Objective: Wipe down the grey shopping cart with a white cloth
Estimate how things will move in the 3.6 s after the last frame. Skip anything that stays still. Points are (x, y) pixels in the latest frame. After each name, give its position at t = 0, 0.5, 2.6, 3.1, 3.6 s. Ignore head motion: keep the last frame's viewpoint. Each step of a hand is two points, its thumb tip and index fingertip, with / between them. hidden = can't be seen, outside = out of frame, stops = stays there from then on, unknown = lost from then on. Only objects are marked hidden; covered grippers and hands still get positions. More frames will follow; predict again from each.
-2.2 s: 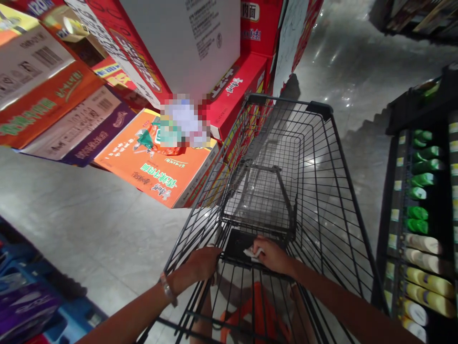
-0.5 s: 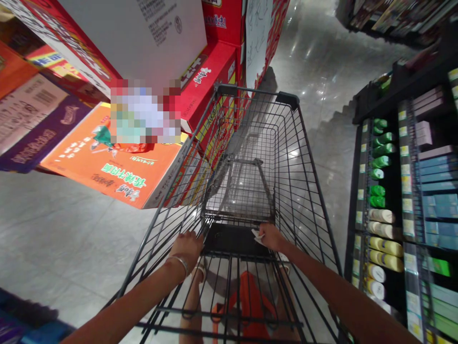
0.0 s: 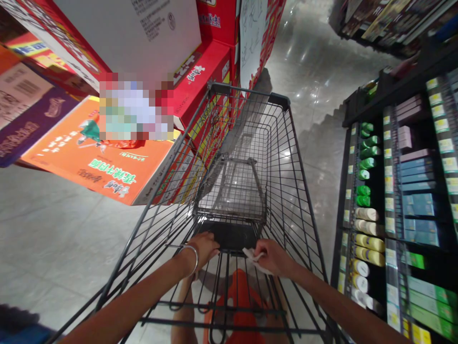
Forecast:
white cloth: (254, 257) (251, 251) (262, 237) (271, 252) (263, 232)
right hand: (261, 260)/(257, 261) (260, 248)/(254, 250) (267, 239)/(260, 238) (272, 246)/(269, 248) (268, 237)/(263, 236)

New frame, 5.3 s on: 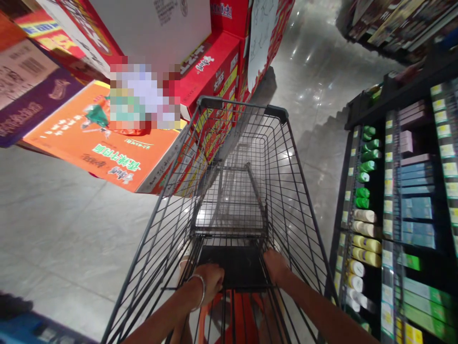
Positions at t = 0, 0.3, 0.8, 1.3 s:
right hand: (270, 259)/(266, 262) (271, 247)/(266, 247) (271, 259)/(269, 258) unknown

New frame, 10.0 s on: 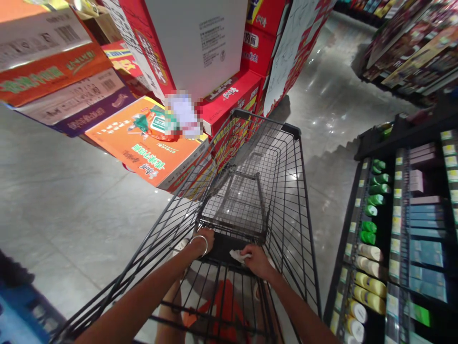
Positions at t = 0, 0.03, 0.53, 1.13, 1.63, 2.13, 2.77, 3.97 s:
grey wire shopping cart: (232, 230) (232, 230) (229, 232) (229, 230) (226, 227) (225, 220) (223, 218) (221, 221)
white cloth: (238, 256) (238, 255) (241, 246) (240, 248) (229, 246) (232, 241) (218, 247) (220, 260)
right hand: (247, 259)/(242, 257) (247, 259)/(242, 257) (247, 250)/(243, 248) (244, 251)/(241, 251) (235, 249)/(232, 248) (237, 245)/(234, 243) (223, 251)/(220, 251) (229, 259)/(220, 258)

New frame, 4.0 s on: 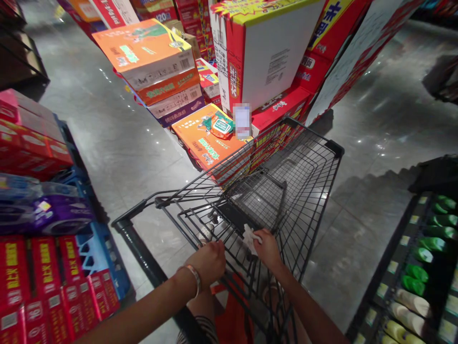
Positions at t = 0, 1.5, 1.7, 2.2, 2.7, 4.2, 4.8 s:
white cloth: (250, 239) (237, 253) (230, 248) (230, 240) (225, 252) (219, 245) (219, 248)
left hand: (218, 260)/(221, 254) (203, 257)/(202, 257) (193, 252)/(192, 255) (183, 257)/(201, 239) (201, 272)/(193, 262) unknown
right hand: (257, 240)/(250, 237) (245, 257)/(239, 259) (238, 248)/(231, 248) (235, 240)/(230, 243) (226, 254)/(226, 254) (225, 244)/(217, 241) (221, 246)/(215, 243)

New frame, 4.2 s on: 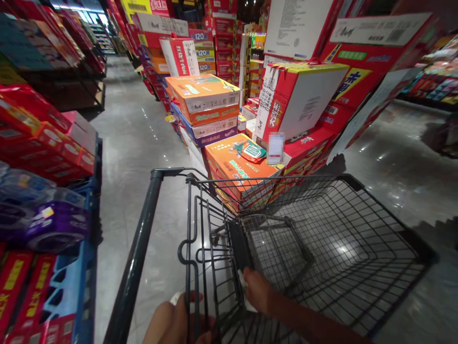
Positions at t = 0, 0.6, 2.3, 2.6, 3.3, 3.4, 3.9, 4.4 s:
grey wire shopping cart: hidden hidden hidden (269, 292) (276, 299) (276, 301) (280, 303) (278, 307)
white cloth: (245, 290) (245, 294) (227, 325) (256, 337) outside outside outside outside
right hand: (253, 289)/(242, 283) (249, 291)/(240, 285) (236, 334)/(228, 323) (270, 343)/(258, 336) outside outside outside outside

